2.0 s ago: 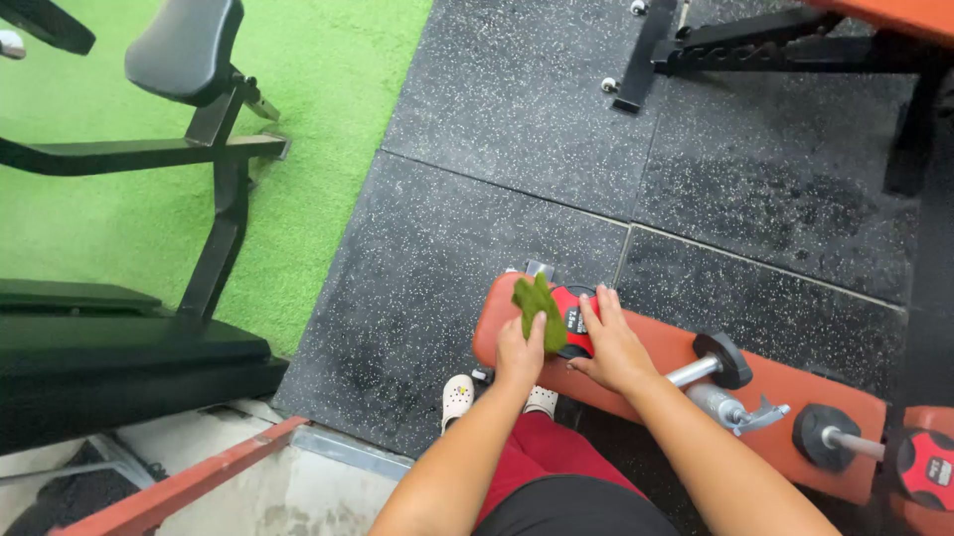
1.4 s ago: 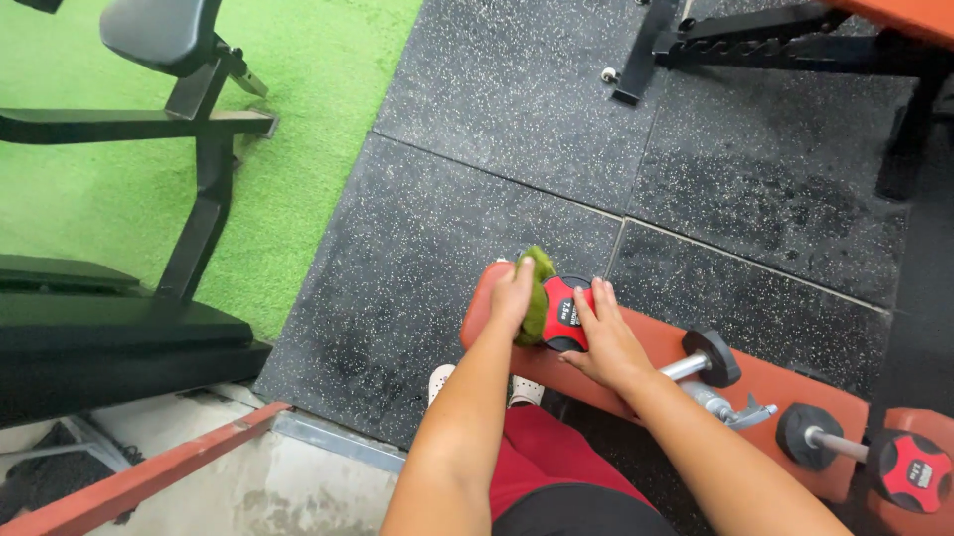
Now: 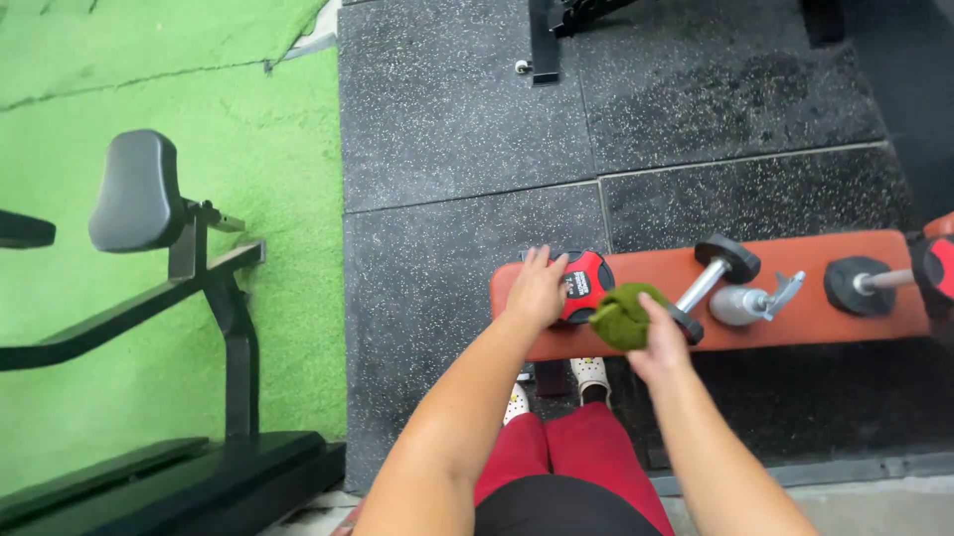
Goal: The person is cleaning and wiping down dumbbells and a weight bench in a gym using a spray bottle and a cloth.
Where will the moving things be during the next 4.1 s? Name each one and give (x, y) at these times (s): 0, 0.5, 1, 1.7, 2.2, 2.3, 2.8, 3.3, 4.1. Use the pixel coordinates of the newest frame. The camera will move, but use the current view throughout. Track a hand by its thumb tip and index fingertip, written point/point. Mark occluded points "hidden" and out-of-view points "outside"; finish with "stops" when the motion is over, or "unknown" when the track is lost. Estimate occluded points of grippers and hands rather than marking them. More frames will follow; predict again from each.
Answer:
green cleaning cloth: (626, 316) (587, 331) (588, 266) (549, 236) (560, 307) (587, 296) (547, 290) (570, 291) (544, 332)
thick red and black dumbbell: (578, 289) (577, 269) (573, 319) (558, 311) (528, 320) (530, 313) (524, 334) (540, 291) (536, 271)
left hand: (566, 288)/(564, 255) (568, 265)/(535, 220) (562, 317)/(540, 298) (517, 290)/(522, 288) (499, 285)/(502, 291) (495, 281)/(498, 289) (531, 283)/(500, 265) (553, 286)/(504, 246) (543, 269)/(490, 238)
right hand: (642, 293)/(630, 287) (581, 340)/(605, 315) (590, 264)/(603, 242) (543, 240)/(551, 219) (590, 348)/(550, 335) (612, 327)/(581, 308) (527, 355)/(512, 330) (567, 296)/(580, 262) (549, 284)/(518, 300)

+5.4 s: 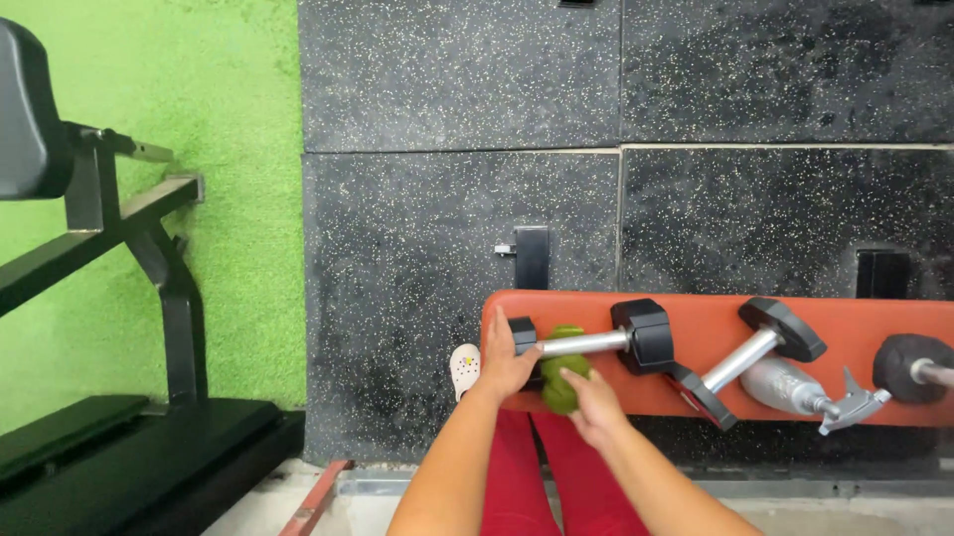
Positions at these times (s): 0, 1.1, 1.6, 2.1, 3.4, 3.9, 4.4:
green cleaning cloth: (563, 375) (555, 321) (554, 303) (571, 304) (560, 312) (581, 281) (563, 266)
thick red and black dumbbell: (583, 342) (567, 335) (563, 322) (554, 317) (587, 276) (599, 247) (589, 231)
left hand: (540, 348)/(494, 306) (517, 322)/(483, 297) (512, 314)/(482, 290) (529, 353)/(506, 289) (561, 275)/(524, 247) (570, 250)/(534, 221) (559, 232)/(526, 208)
right hand: (564, 369)/(562, 361) (585, 367)/(574, 324) (584, 326)/(579, 301) (589, 338)/(569, 302) (572, 345)/(564, 308) (582, 293)/(577, 272) (577, 263)/(576, 248)

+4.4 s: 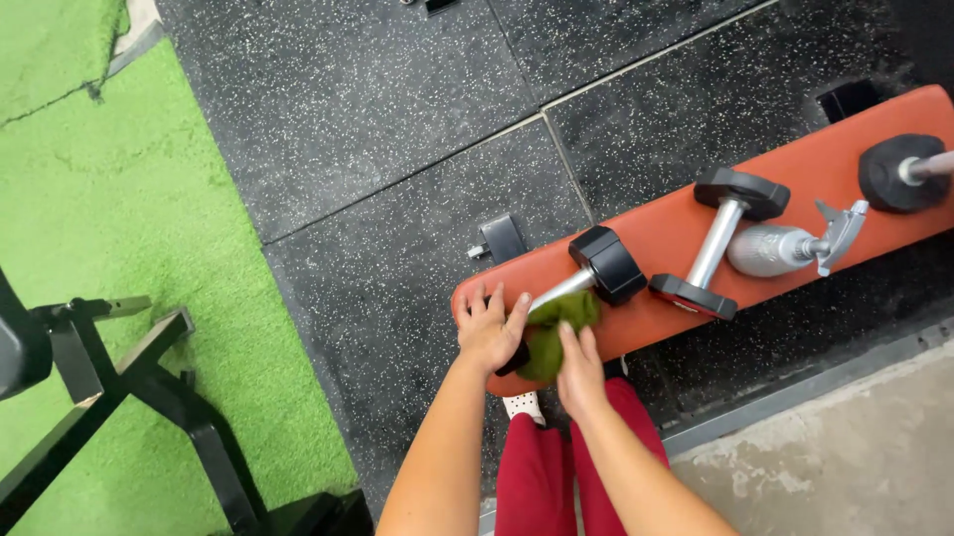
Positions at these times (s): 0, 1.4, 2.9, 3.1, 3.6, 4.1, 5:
green cleaning cloth: (553, 331) (528, 356) (669, 437) (676, 446) (604, 535) (627, 470) (586, 446)
thick red and black dumbbell: (562, 290) (575, 341) (609, 463) (597, 484) (595, 522) (622, 503) (563, 523)
left hand: (528, 299)/(499, 284) (535, 361)/(500, 332) (594, 478)/(544, 447) (568, 481)/(538, 441) (465, 492)/(552, 444) (569, 456)/(600, 434) (474, 528)/(512, 499)
right hand: (564, 324)/(562, 310) (555, 376)/(540, 341) (678, 457)/(663, 409) (681, 462)/(682, 417) outside (638, 525)/(592, 473) (577, 506)/(563, 470)

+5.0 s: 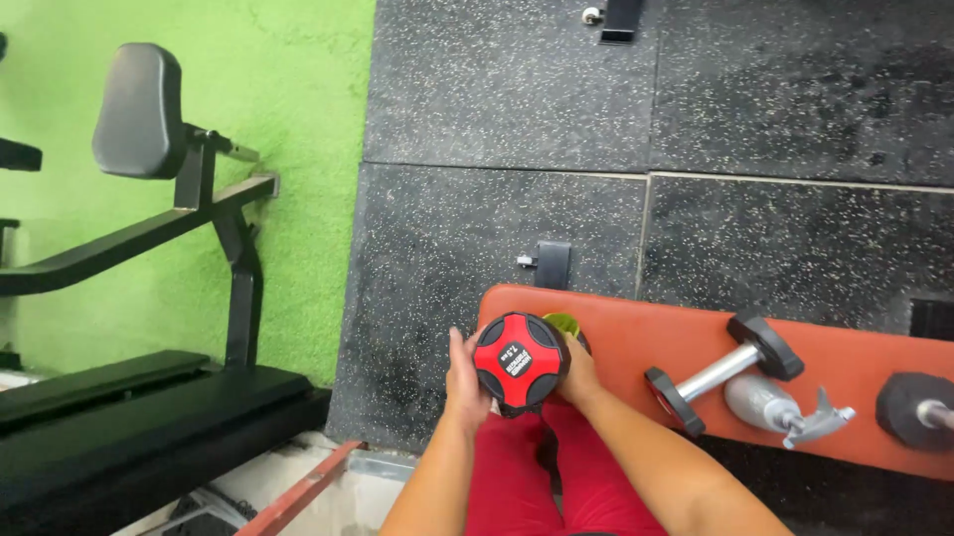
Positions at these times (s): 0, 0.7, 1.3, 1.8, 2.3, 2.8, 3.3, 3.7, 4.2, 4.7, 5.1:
green cleaning cloth: (562, 325) (526, 310) (491, 295) (559, 177) (704, 74) outside outside outside outside outside outside
thick red and black dumbbell: (525, 362) (513, 334) (482, 301) (562, 189) (706, 80) outside outside outside outside outside outside
left hand: (467, 333)/(497, 331) (538, 345)/(542, 326) (489, 275)/(495, 278) (558, 152)/(563, 170) (711, 30)/(711, 48) outside outside outside outside outside outside
right hand: (537, 360)/(537, 335) (519, 344)/(529, 326) (479, 326)/(488, 310) (558, 203)/(564, 195) (710, 103)/(713, 97) outside outside outside outside outside outside

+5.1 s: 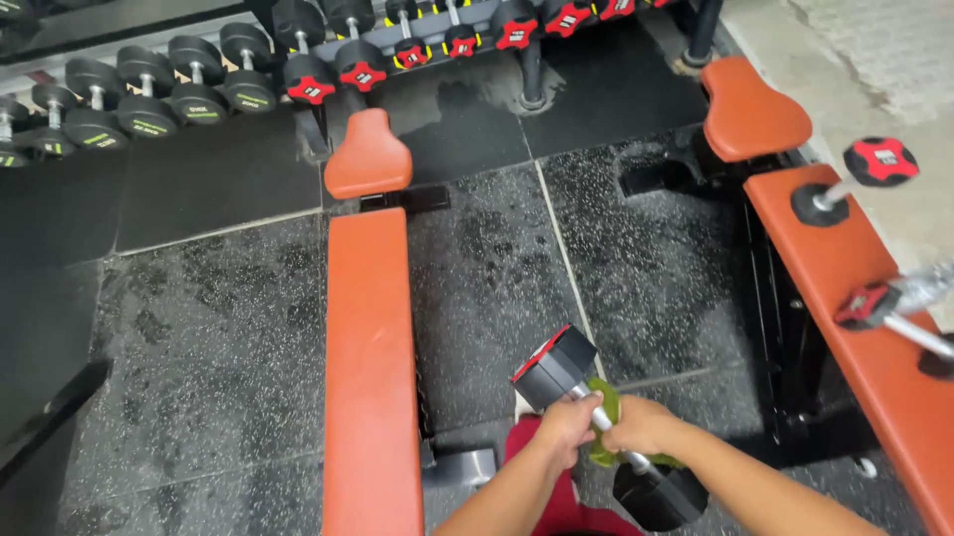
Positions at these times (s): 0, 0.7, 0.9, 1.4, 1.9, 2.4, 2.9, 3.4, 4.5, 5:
green cleaning cloth: (605, 418) (574, 201) (574, 134) (543, 58) (513, 44) (457, 30) (431, 16) (434, 51) outside (597, 54)
thick red and black dumbbell: (607, 427) (577, 208) (576, 144) (546, 64) (518, 52) (460, 39) (423, 26) outside hidden hidden
left hand: (598, 393)/(601, 393) (569, 190)/(569, 199) (565, 130)/(566, 138) (530, 45)/(532, 59) (507, 33)/(509, 47) (450, 21)/(453, 31) (422, 1)/(416, 16) outside outside (606, 38)/(612, 53)
right hand: (612, 449)/(613, 438) (578, 216)/(575, 211) (581, 147)/(581, 148) (554, 64)/(553, 68) (520, 54)/(522, 58) (458, 38)/(461, 39) (419, 29)/(423, 33) (415, 22)/(421, 36) outside (602, 33)/(626, 48)

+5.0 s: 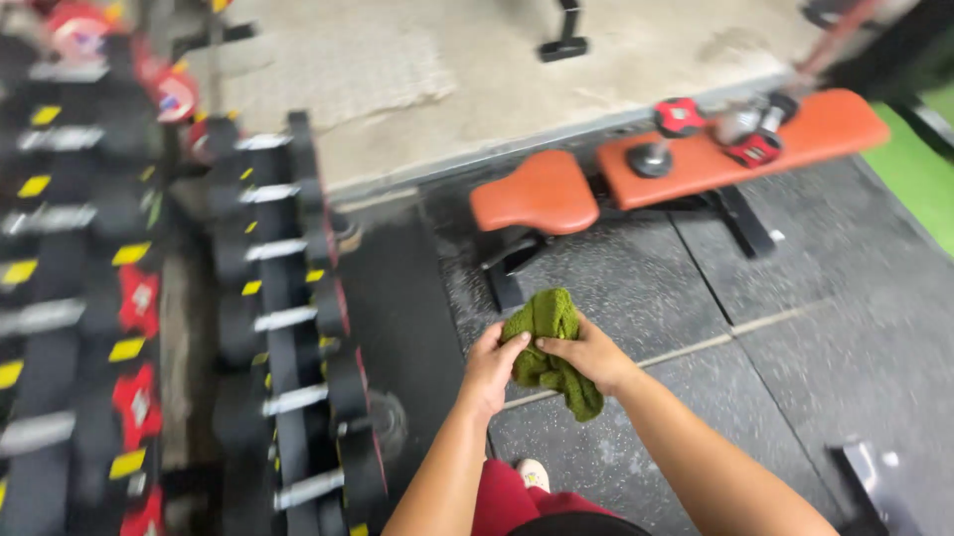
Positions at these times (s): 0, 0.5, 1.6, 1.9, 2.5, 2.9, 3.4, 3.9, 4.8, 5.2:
green cleaning cloth: (553, 348) (638, 331) (866, 213) (859, 187) (792, 196) (773, 192) (797, 217) (853, 183) (779, 142) (779, 139)
slim red and black dumbbell: (766, 127) (766, 127) (766, 127) (766, 127) (762, 165) (743, 190) (760, 194) (815, 150) (724, 121) (715, 122)
left hand: (528, 336)/(530, 329) (613, 300)/(610, 290) (804, 170)/(789, 171) (799, 149)/(793, 152) (784, 145)/(749, 149) (736, 165)/(718, 186) (784, 186)/(758, 192) (808, 130)/(793, 148) (729, 91)/(704, 107) (715, 92)/(691, 110)
right hand: (540, 341)/(542, 313) (655, 306)/(642, 302) (896, 189)/(881, 187) (909, 154)/(861, 166) (810, 163)/(780, 183) (762, 167)/(751, 174) (798, 192)/(778, 195) (842, 134)/(815, 155) (767, 83)/(741, 114) (775, 81)/(742, 119)

